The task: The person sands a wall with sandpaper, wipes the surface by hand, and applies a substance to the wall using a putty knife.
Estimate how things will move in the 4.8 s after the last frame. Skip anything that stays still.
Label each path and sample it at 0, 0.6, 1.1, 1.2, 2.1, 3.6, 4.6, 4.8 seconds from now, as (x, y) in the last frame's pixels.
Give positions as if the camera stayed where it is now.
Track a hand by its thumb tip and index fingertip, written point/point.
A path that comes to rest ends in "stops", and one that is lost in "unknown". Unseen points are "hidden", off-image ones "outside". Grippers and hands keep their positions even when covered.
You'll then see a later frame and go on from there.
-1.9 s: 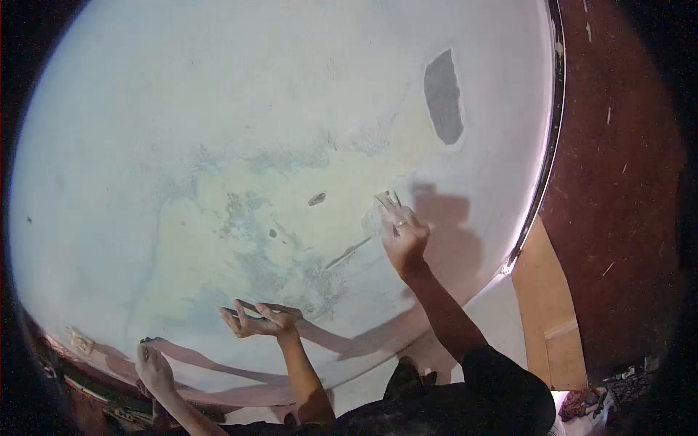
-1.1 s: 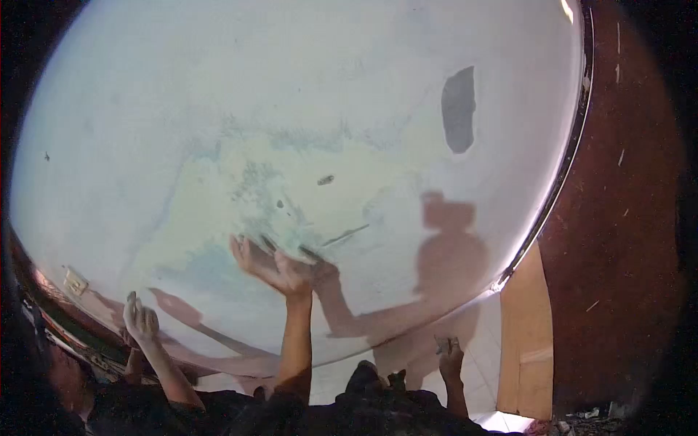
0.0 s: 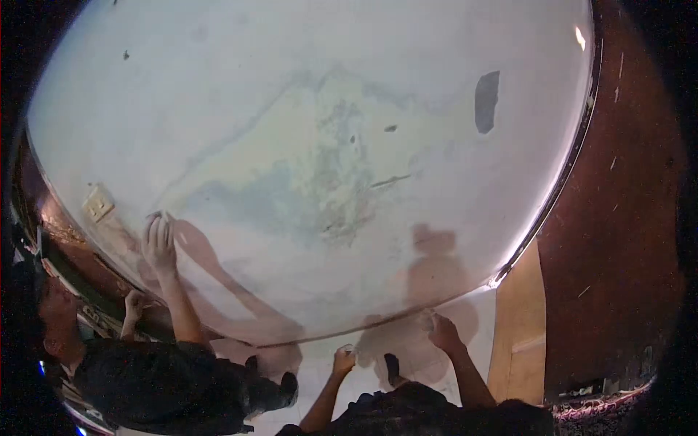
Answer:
folded sandpaper piece: (430, 320) (378, 376) (441, 343) (450, 335) (468, 282) (478, 279) (495, 279) (496, 281)
left hand: (356, 351)/(353, 354) (371, 370)/(370, 375) (438, 338)/(434, 343) (446, 331)/(443, 338) (467, 285)/(469, 287) (471, 281)/(473, 283) (496, 280)/(492, 282) (498, 287)/(493, 286)
right hand: (430, 330)/(429, 315) (379, 381)/(383, 365) (440, 346)/(442, 335) (449, 336)/(452, 326) (460, 288)/(462, 276) (473, 282)/(471, 274) (495, 265)/(498, 262) (497, 265)/(499, 264)

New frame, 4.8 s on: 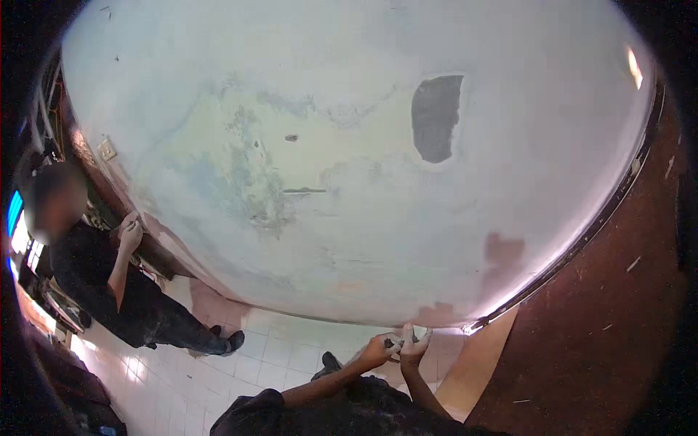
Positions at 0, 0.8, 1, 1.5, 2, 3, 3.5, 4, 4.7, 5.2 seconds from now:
folded sandpaper piece: (405, 340) (402, 329) (404, 328) (428, 316) (424, 318) (415, 320) (416, 321) (408, 335) (389, 310) (336, 309)
left hand: (403, 348)/(401, 344) (389, 343)/(390, 341) (390, 342)/(391, 340) (373, 280)/(378, 286) (387, 285)/(389, 288) (390, 291)/(392, 295) (391, 293)/(393, 292) (347, 296)/(356, 290) (308, 292)/(313, 289) (271, 271)/(274, 271)
right hand: (411, 325)/(419, 324) (397, 320)/(404, 321) (397, 320)/(400, 321) (426, 307)/(426, 305) (404, 306)/(410, 298) (397, 307)/(402, 296) (398, 308)/(403, 299) (396, 329)/(399, 326) (380, 304)/(381, 302) (328, 305)/(330, 301)

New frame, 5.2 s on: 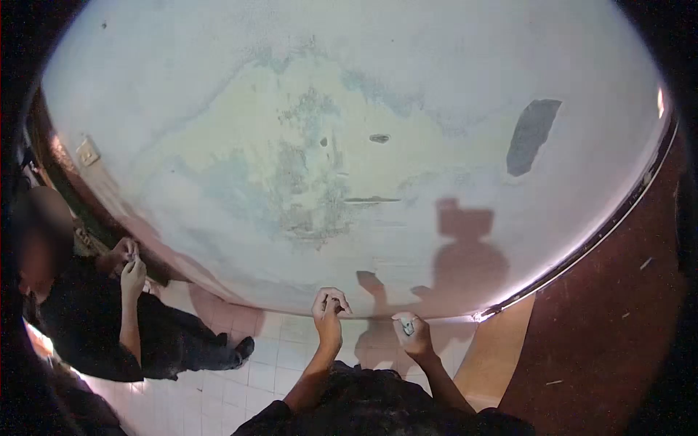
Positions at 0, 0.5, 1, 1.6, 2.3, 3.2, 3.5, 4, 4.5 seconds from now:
folded sandpaper piece: (406, 326) (365, 328) (350, 332) (355, 365) (440, 381) (437, 264) (446, 200) (455, 175) (452, 172)
left hand: (333, 296)/(339, 297) (322, 288)/(327, 287) (307, 295)/(312, 293) (296, 330)/(301, 329) (272, 138)/(277, 139) (271, 19)/outside (271, 20)/outside stops
right hand: (396, 322)/(397, 318) (357, 324)/(361, 318) (340, 332)/(345, 327) (346, 368)/(349, 359) (430, 379)/(438, 378) (429, 264)/(436, 254) (430, 192)/(444, 191) (436, 153)/(453, 170) (438, 150)/(450, 171)

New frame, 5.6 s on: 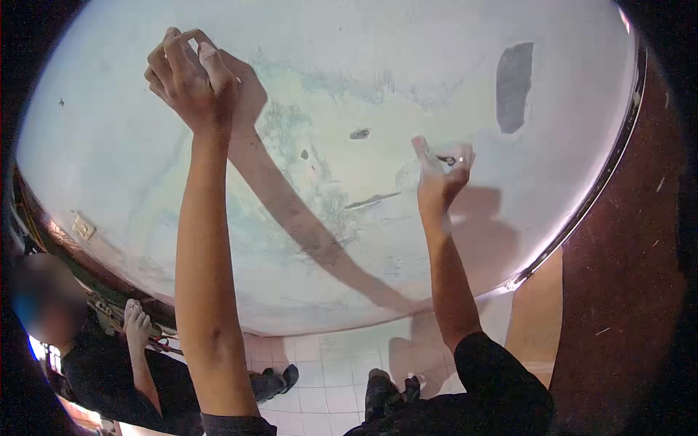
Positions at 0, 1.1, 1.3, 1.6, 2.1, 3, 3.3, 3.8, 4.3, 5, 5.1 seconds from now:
folded sandpaper piece: (441, 158) (446, 152) (442, 176) (443, 162) (436, 177) (490, 171) (425, 315) (380, 349) (381, 343) stops
right hand: (414, 144)/(437, 158) (417, 140)/(440, 154) (415, 161)/(436, 174) (419, 150)/(437, 165) (416, 163)/(437, 173) (476, 147)/(483, 156) (419, 312)/(427, 301) (374, 353)/(382, 346) (376, 344)/(387, 339) stops

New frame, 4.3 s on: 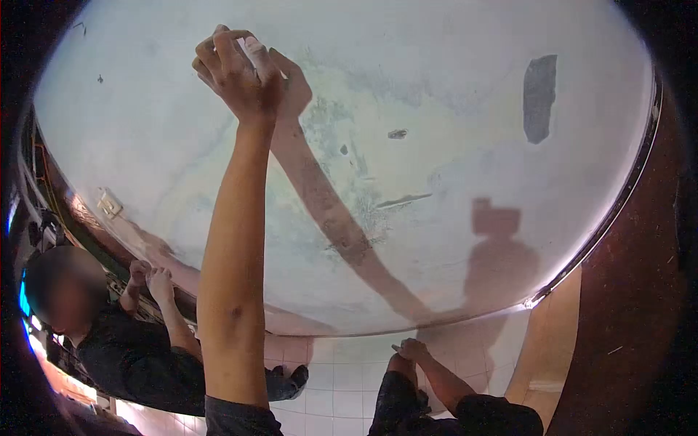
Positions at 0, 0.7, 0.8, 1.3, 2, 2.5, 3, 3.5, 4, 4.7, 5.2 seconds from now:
folded sandpaper piece: (397, 349) (398, 348) (397, 347) (395, 346) (395, 355) (398, 353) (468, 297) (472, 177) (465, 176) (474, 162) (468, 174)
right hand: (392, 349)/(403, 345) (393, 347)/(404, 346) (392, 347)/(404, 345) (388, 346)/(399, 344) (389, 355)/(403, 350) (392, 357)/(403, 353) (459, 306)/(466, 294) (459, 170)/(471, 165) (449, 164)/(461, 166) (454, 149)/(468, 159) (452, 161)/(468, 172)

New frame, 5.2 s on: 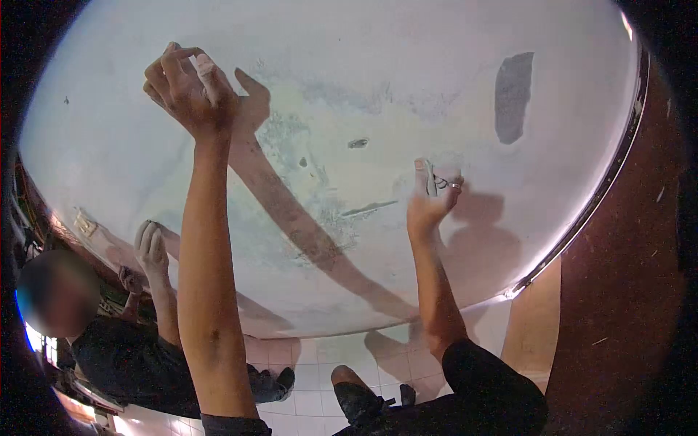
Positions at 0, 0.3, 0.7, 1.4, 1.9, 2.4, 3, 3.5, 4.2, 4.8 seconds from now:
folded sandpaper piece: (434, 179) (440, 168) (437, 164) (446, 158) (451, 158) (438, 189) (449, 164) (447, 172) (454, 158) (442, 194)
right hand: (417, 166)/(434, 176) (419, 160)/(437, 169) (416, 154)/(436, 167) (421, 146)/(442, 155) (421, 144)/(443, 159) (420, 171)/(443, 179) (424, 152)/(445, 168) (426, 161)/(442, 178) (431, 147)/(448, 165) (426, 171)/(443, 186)

